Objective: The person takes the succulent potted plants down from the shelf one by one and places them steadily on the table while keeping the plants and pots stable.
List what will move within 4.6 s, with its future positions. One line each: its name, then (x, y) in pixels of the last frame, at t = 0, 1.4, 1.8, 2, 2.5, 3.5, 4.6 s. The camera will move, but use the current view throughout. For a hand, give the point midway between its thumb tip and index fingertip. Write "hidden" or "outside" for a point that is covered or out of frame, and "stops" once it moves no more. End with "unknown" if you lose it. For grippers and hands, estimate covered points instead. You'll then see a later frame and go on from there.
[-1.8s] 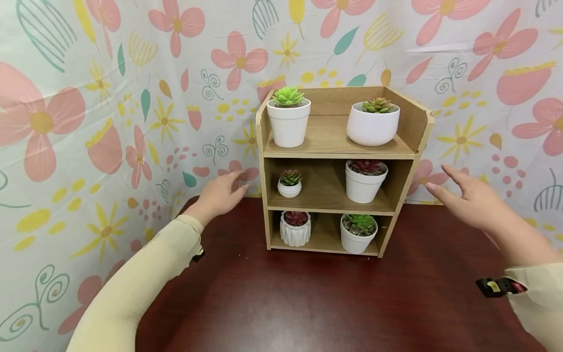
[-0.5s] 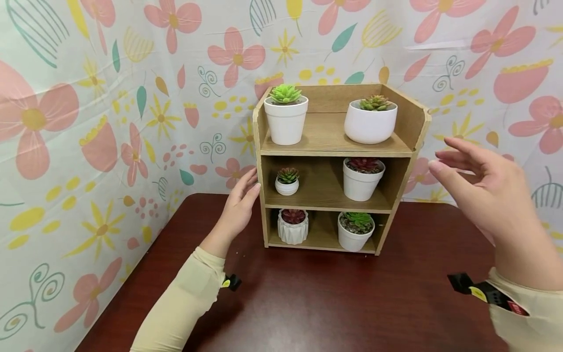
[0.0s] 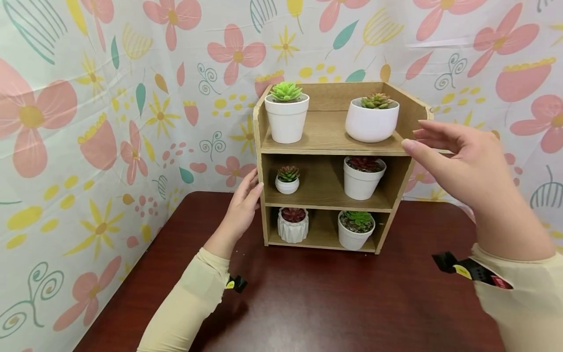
right hand: (421, 136) (384, 119) (381, 111) (380, 110) (382, 109) (379, 110) (374, 113)

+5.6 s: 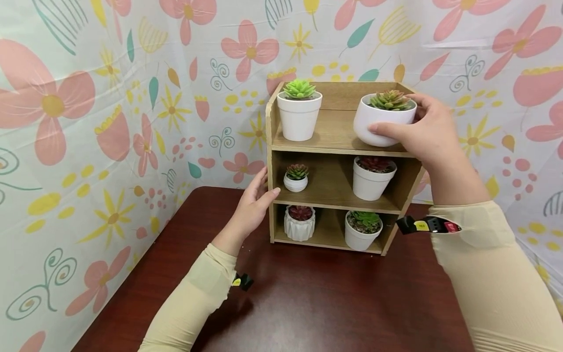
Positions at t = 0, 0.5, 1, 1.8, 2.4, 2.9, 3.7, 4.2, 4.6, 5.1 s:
round white bowl pot with reddish-green succulent: (384, 119) (392, 119) (403, 121) (431, 126) (449, 136) (454, 144) (463, 156) (465, 163) (465, 169) (464, 178)
right hand: (393, 111) (401, 111) (409, 117) (441, 125) (461, 135) (465, 138) (472, 152) (474, 161) (473, 167) (471, 174)

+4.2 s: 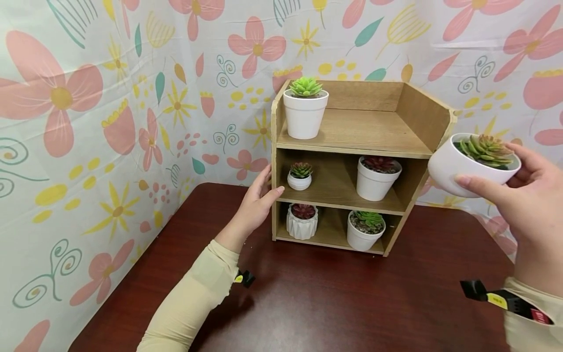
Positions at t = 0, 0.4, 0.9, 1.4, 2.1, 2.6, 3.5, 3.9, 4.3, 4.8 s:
round white bowl pot with reddish-green succulent: (473, 165) (473, 172) (471, 180) (470, 191) (464, 197) (465, 199) (467, 202) (466, 203) stops
right hand: (482, 164) (481, 169) (479, 177) (478, 188) (471, 193) (476, 195) (474, 199) (474, 199) (474, 199) (470, 203)

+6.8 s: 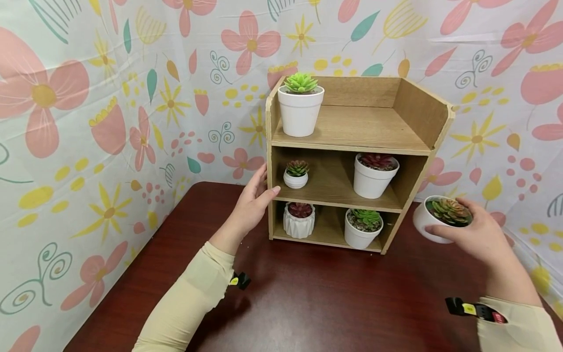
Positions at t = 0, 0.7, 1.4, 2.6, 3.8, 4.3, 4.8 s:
round white bowl pot with reddish-green succulent: (442, 219) (432, 231) (422, 238) (418, 245) (418, 247) stops
right hand: (452, 211) (442, 225) (428, 230) (425, 239) (425, 236) (429, 216) (433, 212)

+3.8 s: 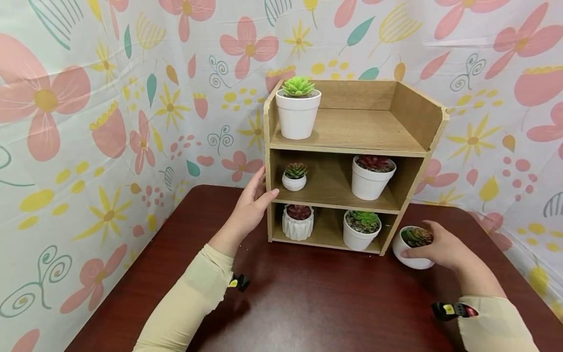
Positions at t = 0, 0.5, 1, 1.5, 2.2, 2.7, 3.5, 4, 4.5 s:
tapered white pot with bright green succulent: (298, 110) (298, 110) (298, 110) (298, 110) (297, 110) (301, 109) (306, 108) stops
left hand: (282, 176) (275, 176) (281, 163) (295, 130) (303, 109) (308, 100) (318, 97) (319, 101) (322, 104)
right hand: (423, 236) (426, 217) (430, 212) (426, 210) (424, 199) (421, 198) stops

